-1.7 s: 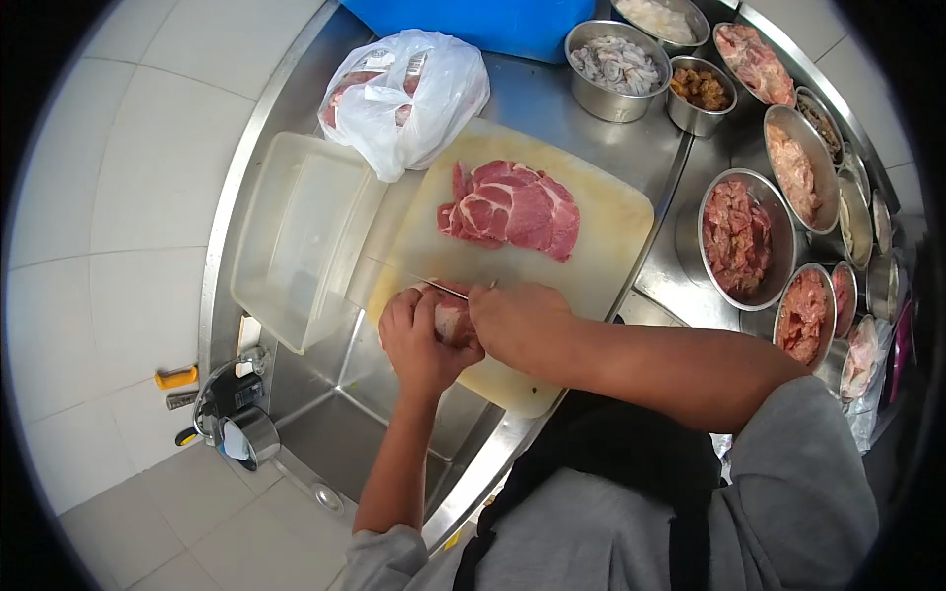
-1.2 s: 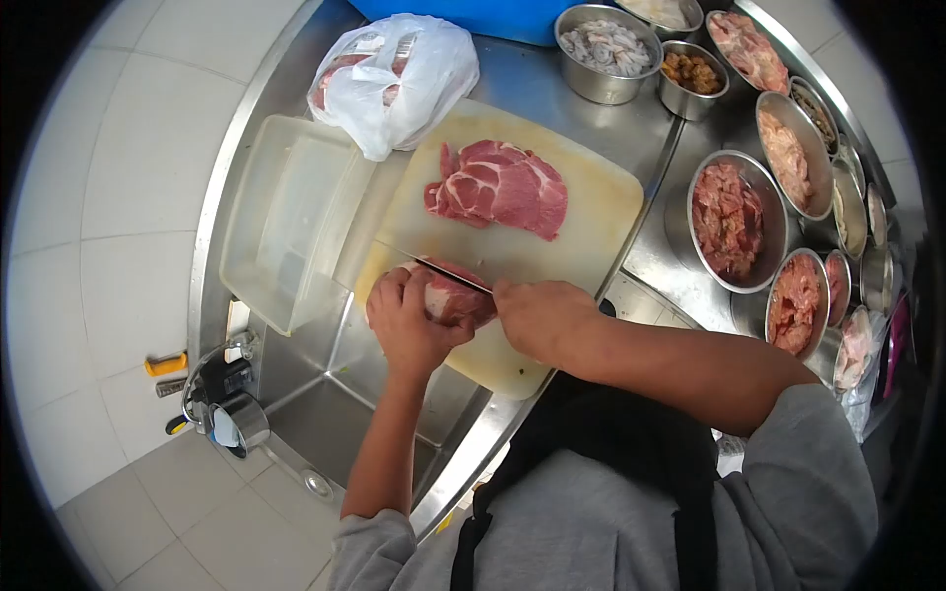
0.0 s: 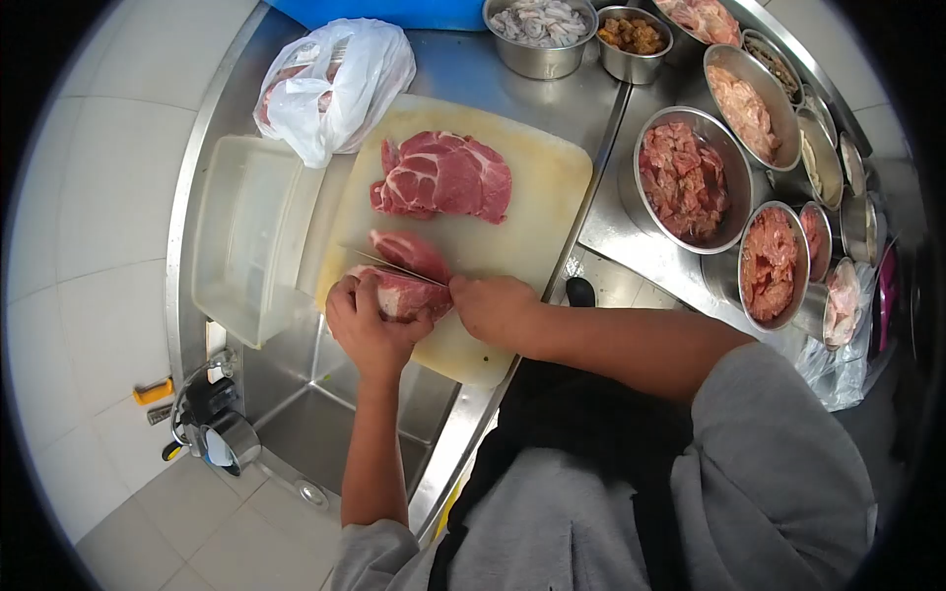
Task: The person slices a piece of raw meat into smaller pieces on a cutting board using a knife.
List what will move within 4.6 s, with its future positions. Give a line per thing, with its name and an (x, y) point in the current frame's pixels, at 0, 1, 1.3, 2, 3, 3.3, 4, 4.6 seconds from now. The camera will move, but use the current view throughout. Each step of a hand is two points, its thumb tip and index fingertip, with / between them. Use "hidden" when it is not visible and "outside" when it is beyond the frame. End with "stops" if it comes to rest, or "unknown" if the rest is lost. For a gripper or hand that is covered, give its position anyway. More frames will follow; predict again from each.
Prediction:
kitchen knife: (417, 275) (620, 309) (507, 292) (384, 280) (420, 287) (460, 304) (427, 287) (615, 311)
raw meat chunk: (402, 295) (399, 319) (396, 318) (383, 307) (385, 305) (394, 300) (400, 306) (399, 333)
raw meat slice: (409, 253) (420, 175) (425, 166) stops
raw meat slice: hidden hidden hidden hidden (416, 261) (416, 261) (416, 261) (448, 253)
left hand: (419, 307)/(376, 274) (403, 182)/(388, 169) (337, 287)/(325, 280) (395, 306)/(367, 278) (403, 309)/(375, 284) (408, 308)/(380, 284) (407, 309)/(378, 286) (458, 261)/(430, 231)
right hand: (476, 304)/(473, 294) (668, 344)/(677, 333) (582, 335)/(583, 321) (452, 315)/(448, 297) (466, 311)/(463, 300) (529, 341)/(526, 327) (477, 315)/(471, 302) (677, 347)/(677, 335)

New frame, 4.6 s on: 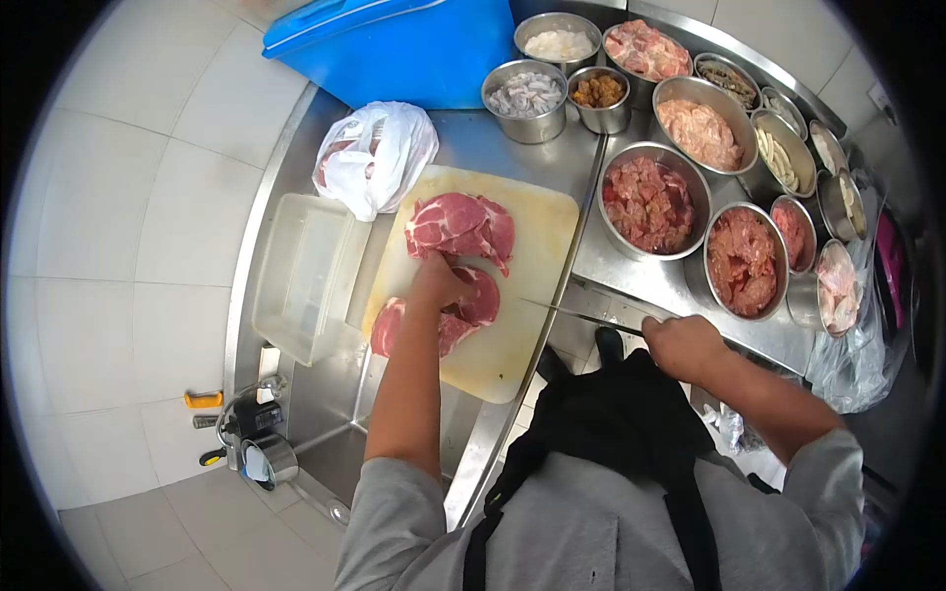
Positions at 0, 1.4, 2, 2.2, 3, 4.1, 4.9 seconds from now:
kitchen knife: (600, 321) (618, 306) (424, 310) (435, 316) (410, 303) (448, 316) (483, 331)
raw meat slice: (473, 294) (449, 221) stops
left hand: (474, 292)/(454, 271) (446, 227)/(424, 214) (408, 322)/(396, 310) (408, 323)/(393, 307) (420, 332)/(399, 311) (422, 328)/(401, 307) (419, 324)/(400, 311)
right hand: (659, 345)/(660, 336) (658, 339)/(668, 332) (482, 333)/(481, 321) (491, 341)/(491, 329) (458, 330)/(458, 319) (495, 339)/(492, 328) (532, 359)/(520, 347)

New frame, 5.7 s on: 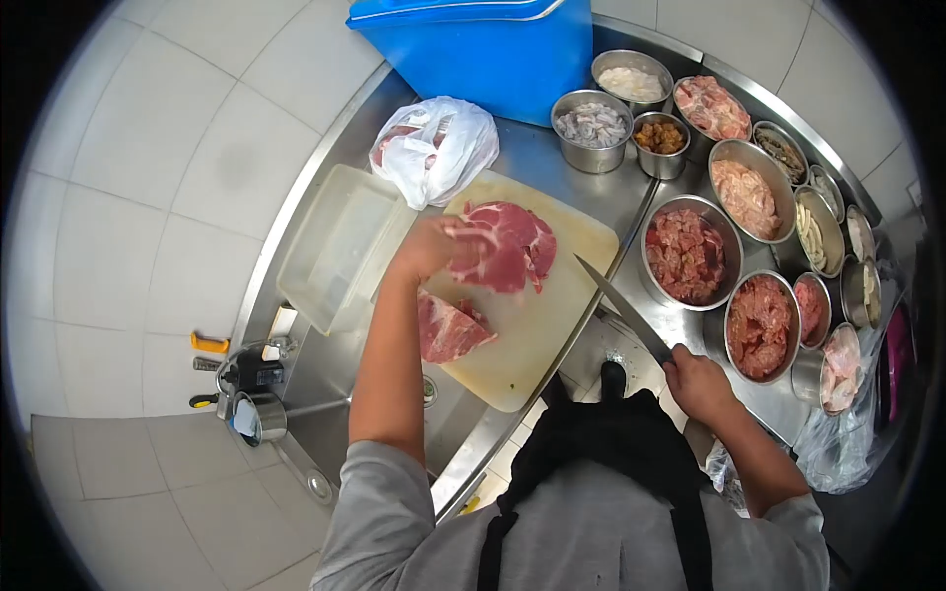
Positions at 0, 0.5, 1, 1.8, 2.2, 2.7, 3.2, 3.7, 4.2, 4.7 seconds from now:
kitchen knife: (636, 321) (534, 304) (451, 314) (446, 307) (471, 321) (484, 326) (458, 313) (458, 314) (610, 349) (625, 339)
raw meat slice: (489, 257) (492, 221) (492, 221) (492, 221) (492, 221) (492, 221) (492, 221) (492, 221) (492, 221) hidden
raw meat slice: hidden hidden hidden hidden (462, 299) (462, 299) (462, 299) (462, 299) (479, 302) (475, 216)
left hand: (482, 254)/(474, 236) (422, 310)/(410, 310) (428, 323)/(421, 307) (438, 321)/(424, 301) (442, 321)/(427, 304) (440, 323)/(426, 304) (443, 322)/(428, 304) (444, 327)/(429, 309) (469, 291)/(449, 281) (472, 204)/(464, 204)
right hand: (669, 368)/(680, 363) (580, 339)/(592, 333) (501, 334)/(505, 326) (491, 333)/(493, 325) (508, 341)/(510, 334) (518, 345)/(515, 338) (497, 342)/(496, 335) (499, 347)/(501, 344) (661, 377)/(666, 369) (663, 378)/(674, 371)

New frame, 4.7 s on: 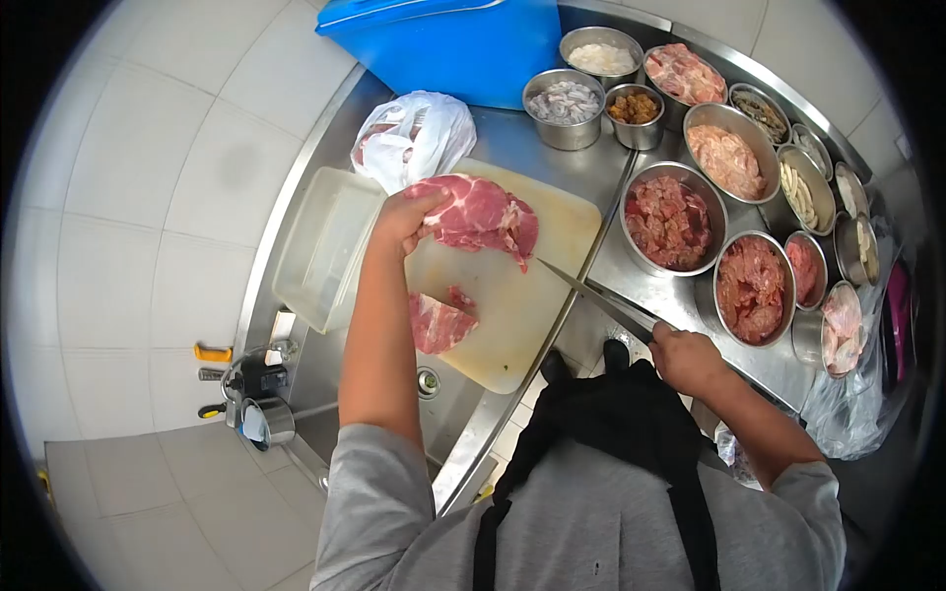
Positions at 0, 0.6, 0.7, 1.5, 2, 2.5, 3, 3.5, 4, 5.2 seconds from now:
kitchen knife: (612, 310) (436, 305) (435, 306) (448, 306) (462, 314) (472, 320) (506, 333) (618, 314) (602, 315) (434, 308)
raw meat slice: hidden hidden hidden (465, 294) (465, 294) (465, 294) (465, 294) (467, 303) (464, 207) (470, 202)
left hand: (447, 191)/(441, 192) (422, 313)/(413, 302) (421, 314)/(411, 302) (423, 314)/(410, 297) (426, 316)/(412, 300) (431, 317)/(414, 297) (431, 308)/(413, 294) (455, 309)/(458, 274) (444, 206)/(423, 179) (410, 313)/(403, 302)
right hand: (654, 347)/(666, 340) (488, 324)/(491, 316) (485, 327)/(487, 318) (490, 328)/(493, 314) (502, 333)/(507, 323) (509, 344)/(515, 335) (555, 356)/(553, 347) (661, 352)/(670, 345) (646, 352)/(658, 343) (486, 332)/(489, 322)

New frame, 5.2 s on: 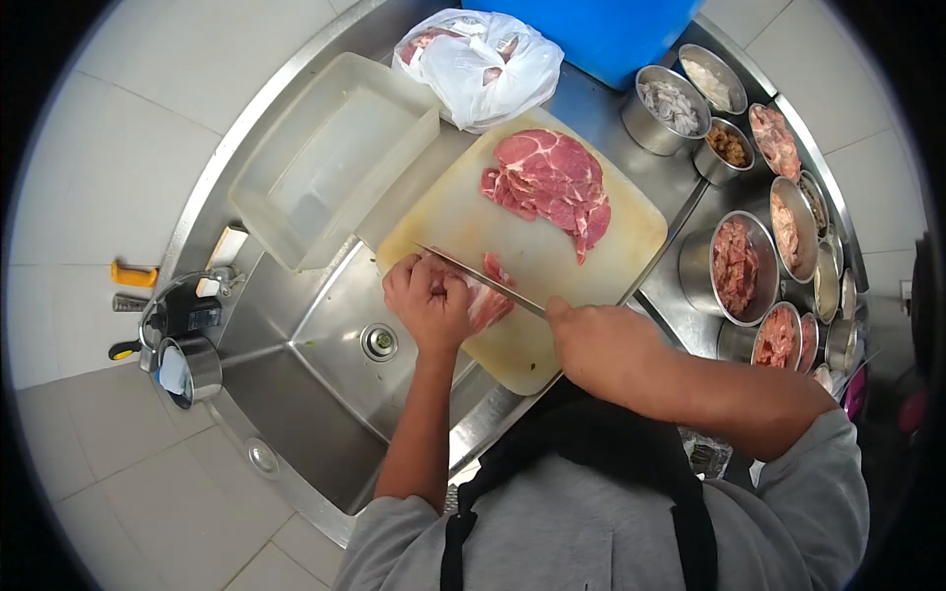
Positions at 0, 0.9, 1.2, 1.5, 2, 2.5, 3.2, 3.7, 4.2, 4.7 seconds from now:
kitchen knife: (503, 288) (515, 292) (462, 263) (530, 306) (524, 305) (491, 287) (671, 347) (671, 334) (534, 286) (506, 298)
raw meat slice: hidden (462, 254) (462, 254) (462, 254) (462, 254) (462, 254) (496, 258) (522, 160) (538, 159) (538, 159)
left hand: (445, 278)/(438, 262) (458, 278)/(449, 263) (456, 278)/(448, 262) (455, 283)/(447, 264) (456, 282)/(453, 267) (453, 282)/(451, 267) (535, 262)/(522, 242) (507, 148)/(478, 134) (452, 284)/(449, 275) (453, 286)/(449, 276)
right hand: (578, 340)/(576, 326) (562, 323)/(562, 311) (522, 302)/(520, 295) (590, 343)/(589, 334) (579, 344)/(572, 333) (537, 328)/(533, 318) (702, 393)/(706, 387) (697, 381)/(703, 373) (578, 333)/(574, 319) (570, 355)/(570, 337)

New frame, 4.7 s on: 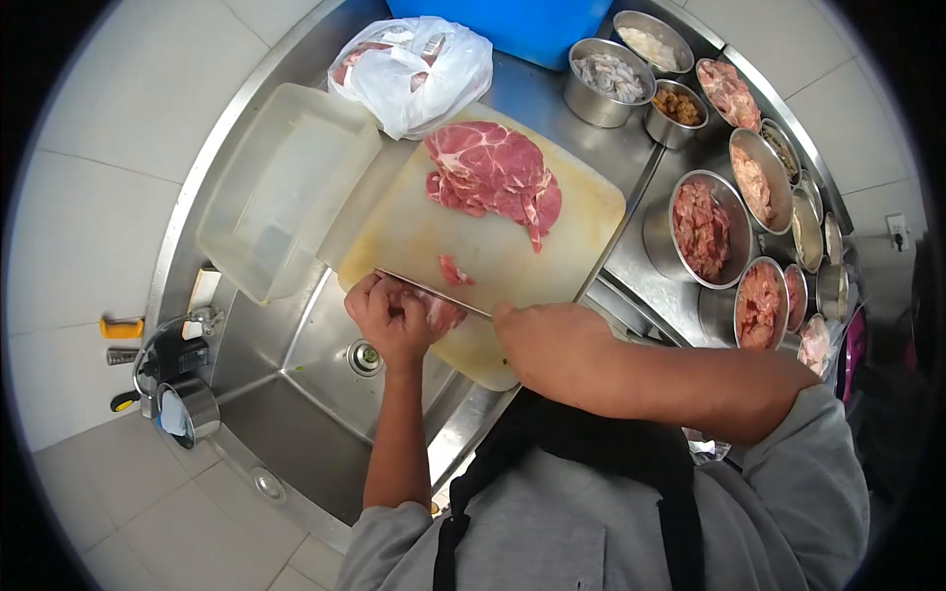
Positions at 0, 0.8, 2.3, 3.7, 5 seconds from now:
kitchen knife: (452, 300) (389, 277) (469, 308) (655, 307) (631, 280)
raw meat chunk: (432, 312) (410, 308) (439, 312) (475, 337) (475, 337)
raw meat slice: hidden (412, 274) (412, 274) (462, 126) (498, 151)
left hand: (407, 295)/(401, 286) (410, 296)/(402, 293) (412, 297)/(409, 291) (495, 106)/(482, 102) (456, 274)/(453, 262)
right hand: (525, 347)/(524, 329) (453, 315)/(457, 310) (524, 343)/(517, 332) (684, 357)/(692, 348) (667, 329)/(677, 320)

